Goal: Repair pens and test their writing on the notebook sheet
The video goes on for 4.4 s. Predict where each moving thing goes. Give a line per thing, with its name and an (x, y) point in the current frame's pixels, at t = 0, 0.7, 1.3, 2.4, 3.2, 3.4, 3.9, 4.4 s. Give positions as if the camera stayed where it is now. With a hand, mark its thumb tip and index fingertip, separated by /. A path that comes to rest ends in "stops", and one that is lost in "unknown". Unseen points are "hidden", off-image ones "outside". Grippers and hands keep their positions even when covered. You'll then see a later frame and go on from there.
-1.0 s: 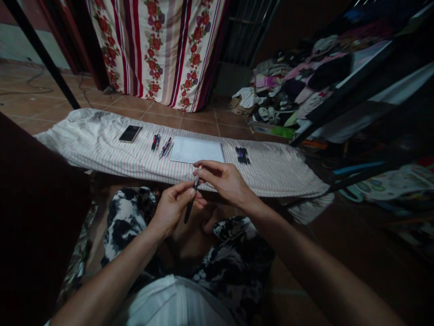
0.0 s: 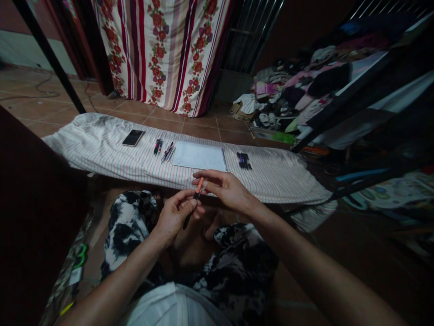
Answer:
black pen barrel: (190, 211) (194, 199) (193, 199) (190, 201) (186, 218) (187, 216) (190, 218) (191, 218)
orange and silver pen top: (200, 185) (198, 189) (198, 187) (208, 190) (202, 199) (202, 197) (205, 189) (210, 191)
left hand: (199, 201)/(201, 193) (199, 201)/(199, 193) (197, 201)/(196, 192) (193, 201)/(195, 186) (193, 199)/(191, 190) (193, 199)/(190, 190) (197, 202)/(194, 192) (199, 202)/(196, 193)
right hand: (200, 183)/(193, 178) (197, 183)/(196, 182) (198, 180)/(194, 176) (205, 181)/(200, 180) (199, 190)/(196, 189) (201, 189)/(198, 186) (209, 186)/(205, 179) (213, 185)/(211, 180)

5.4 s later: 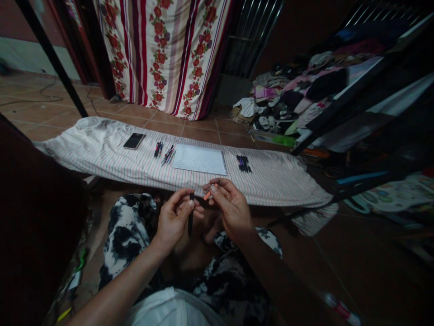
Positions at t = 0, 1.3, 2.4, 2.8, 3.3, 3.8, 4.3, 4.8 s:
black pen barrel: (191, 217) (194, 214) (193, 202) (194, 208) (196, 205) (197, 206) (201, 207) (200, 215)
orange and silver pen top: (209, 194) (216, 180) (207, 208) (207, 215) (208, 223) hidden hidden hidden
left hand: (198, 201)/(194, 192) (198, 197)/(196, 188) (195, 189)/(191, 180) (197, 194)/(193, 186) (201, 199)/(197, 191) (201, 201)/(198, 192) (202, 200)/(203, 192) (204, 205)/(204, 195)
right hand: (211, 187)/(212, 184) (220, 179)/(218, 171) (194, 208)/(192, 205) (194, 211)/(192, 213) (194, 218)/(193, 220) (195, 216)/(188, 225) (200, 217)/(193, 225) (198, 218)/(188, 221)

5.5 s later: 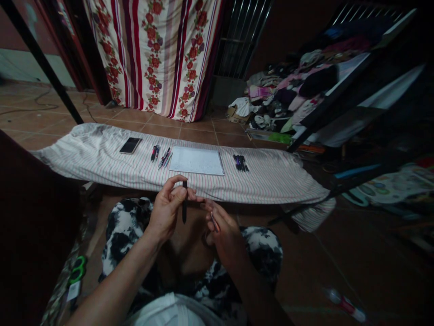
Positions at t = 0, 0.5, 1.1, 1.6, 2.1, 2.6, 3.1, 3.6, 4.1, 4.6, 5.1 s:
black pen barrel: (184, 203) (187, 211) (195, 224) (192, 224) (192, 223) (192, 223) (195, 208) (194, 208) stops
orange and silver pen top: (214, 221) (219, 205) (216, 192) (209, 196) (207, 198) (207, 198) (204, 198) (201, 196) (201, 194) stops
left hand: (189, 190)/(186, 181) (192, 198)/(191, 190) (202, 209)/(202, 200) (201, 207)/(202, 199) (200, 206)/(201, 198) (200, 207)/(202, 199) (200, 208)/(200, 199) (198, 207)/(199, 199) (199, 207)/(198, 197) stops
right hand: (210, 209)/(205, 202) (220, 197)/(220, 191) (221, 189)/(222, 183) (216, 192)/(217, 187) (213, 195)/(213, 191) (214, 196)/(213, 192) (211, 196)/(210, 190) (209, 195)/(207, 190) (208, 193)/(207, 189) (208, 193)/(208, 188) (209, 193)/(211, 190)

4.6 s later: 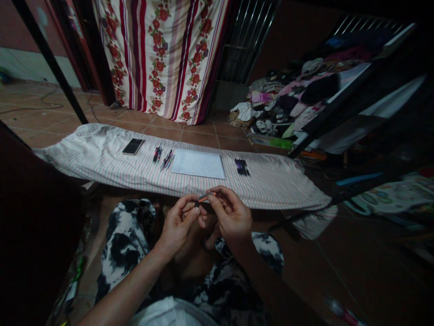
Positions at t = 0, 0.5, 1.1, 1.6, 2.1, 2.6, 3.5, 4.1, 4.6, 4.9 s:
black pen barrel: (196, 208) (196, 207) (195, 207) (193, 207) (193, 205) (195, 204) (194, 210) (194, 201) (189, 212) (187, 211)
orange and silver pen top: (204, 197) (207, 196) (206, 196) (201, 199) (205, 196) (205, 194) (200, 202) (200, 193) (199, 186) (200, 188)
left hand: (202, 209)/(200, 200) (201, 207)/(200, 198) (199, 208)/(199, 199) (198, 208)/(199, 200) (198, 206)/(197, 197) (199, 205)/(197, 196) (197, 210)/(197, 205) (199, 203)/(199, 198) (199, 198)/(202, 195) (198, 202)/(201, 198)
right hand: (211, 196)/(211, 192) (212, 196)/(214, 193) (211, 197)/(214, 194) (208, 197)/(205, 193) (211, 195)/(213, 192) (212, 194)/(214, 191) (203, 196)/(203, 195) (201, 189)/(199, 186) (200, 182)/(197, 177) (204, 186)/(198, 185)

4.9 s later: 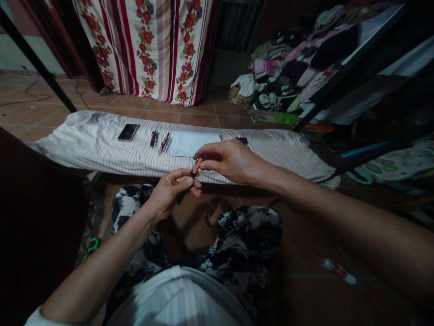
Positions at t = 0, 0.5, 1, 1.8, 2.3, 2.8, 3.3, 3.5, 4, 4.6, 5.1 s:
black pen barrel: (185, 189) (194, 190) (192, 192) (190, 191) (190, 192) (194, 196) (192, 196) (187, 203) (186, 204) (189, 202) (186, 208)
orange and silver pen top: (197, 166) (200, 182) (199, 183) (197, 184) (197, 181) (200, 188) (198, 187) (199, 185) (197, 186) stops
left hand: (195, 180)/(198, 176) (198, 191)/(202, 187) (200, 195)/(193, 187) (196, 194)/(196, 186) (196, 194)/(193, 189) (200, 198)/(197, 191) (198, 197)/(196, 189) (198, 197)/(197, 188) (199, 196)/(195, 185) (196, 192)/(198, 188) (193, 199)/(200, 198)
right hand: (200, 164)/(195, 163) (204, 185)/(209, 186) (199, 185)/(210, 189) (200, 179)/(204, 183) (197, 183)/(195, 181) (200, 181)/(202, 186) (198, 178)/(208, 183) (197, 175)/(203, 179) (196, 176)/(208, 182) (200, 174)/(206, 182) (199, 177)/(198, 179)

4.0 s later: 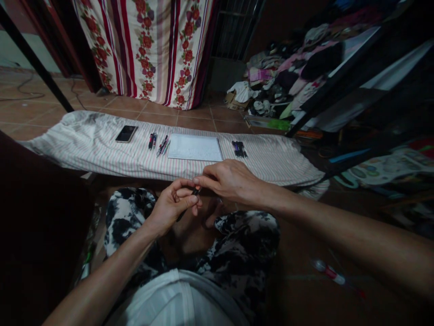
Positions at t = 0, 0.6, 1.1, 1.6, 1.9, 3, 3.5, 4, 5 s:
black pen barrel: (187, 205) (190, 203) (187, 208) (190, 207) (190, 203) (194, 197) (194, 183) (193, 178) (208, 150)
orange and silver pen top: (198, 187) (198, 184) (197, 185) (198, 186) (198, 182) (197, 170) (195, 162) (195, 157) (221, 140)
left hand: (200, 197)/(196, 187) (197, 193)/(198, 190) (194, 200)/(200, 199) (197, 199)/(202, 201) (199, 195)/(203, 198) (199, 185)/(204, 185) (196, 174)/(203, 174) (198, 168)/(203, 170) (197, 159)/(199, 157)
right hand: (197, 178)/(208, 184) (202, 176)/(207, 183) (200, 179)/(199, 180) (200, 176)/(205, 180) (198, 172)/(207, 177) (193, 156)/(193, 165) (191, 156)/(195, 163) (193, 145)/(195, 154) (215, 139)/(213, 146)

